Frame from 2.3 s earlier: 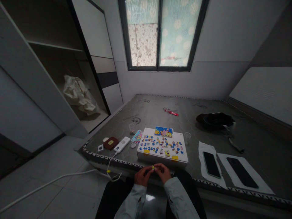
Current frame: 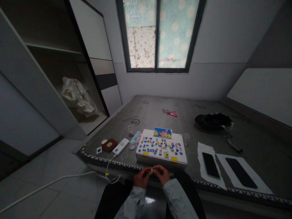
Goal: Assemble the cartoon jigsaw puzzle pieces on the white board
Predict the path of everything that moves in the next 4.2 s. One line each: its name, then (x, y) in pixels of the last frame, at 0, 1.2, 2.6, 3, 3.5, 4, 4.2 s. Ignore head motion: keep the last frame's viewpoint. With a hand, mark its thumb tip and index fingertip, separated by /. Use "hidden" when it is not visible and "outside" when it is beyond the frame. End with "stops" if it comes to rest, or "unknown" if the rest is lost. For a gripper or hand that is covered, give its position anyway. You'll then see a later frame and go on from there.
yellow cartoon puzzle piece: (151, 170) (152, 170) (152, 169) (154, 168) (171, 156) stops
left hand: (151, 172)/(151, 169) (150, 172)/(151, 168) (149, 172)/(151, 168) (150, 173)/(151, 167) (157, 172)/(163, 160) (164, 170)/(168, 157) (164, 171)/(168, 157)
right hand: (153, 170)/(153, 169) (153, 170)/(152, 168) (153, 170)/(153, 168) (156, 168)/(156, 167) (172, 156)/(172, 156) stops

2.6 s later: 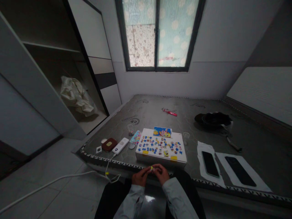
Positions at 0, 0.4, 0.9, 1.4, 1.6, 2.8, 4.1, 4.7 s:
yellow cartoon puzzle piece: (151, 168) (154, 167) (171, 155) (170, 155) stops
left hand: (149, 171)/(151, 167) (150, 172)/(151, 167) (156, 171)/(163, 159) (164, 169)/(168, 156) (164, 170)/(167, 156) (165, 166)/(166, 156) unknown
right hand: (153, 169)/(152, 168) (156, 167)/(156, 166) (171, 155)/(171, 155) (171, 155)/(171, 154) (171, 155)/(171, 154) (168, 167)/(166, 166) (164, 171)/(162, 172) (164, 171)/(163, 172)

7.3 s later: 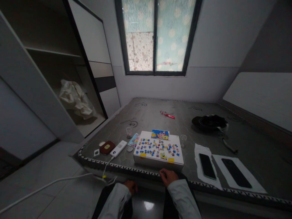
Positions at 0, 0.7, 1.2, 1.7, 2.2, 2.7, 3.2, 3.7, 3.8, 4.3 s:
blue cartoon puzzle piece: hidden hidden hidden (169, 147) (169, 147) (171, 152) (172, 157) (170, 158) (169, 158) (172, 159)
right hand: (161, 173)/(160, 174) (161, 173)/(160, 174) (167, 159)/(168, 160) (168, 149)/(171, 150) (167, 151)/(169, 150) (169, 151)/(167, 150) (171, 158)/(171, 155) (170, 158)/(169, 156) (170, 159)/(169, 156) (172, 160)/(172, 157)

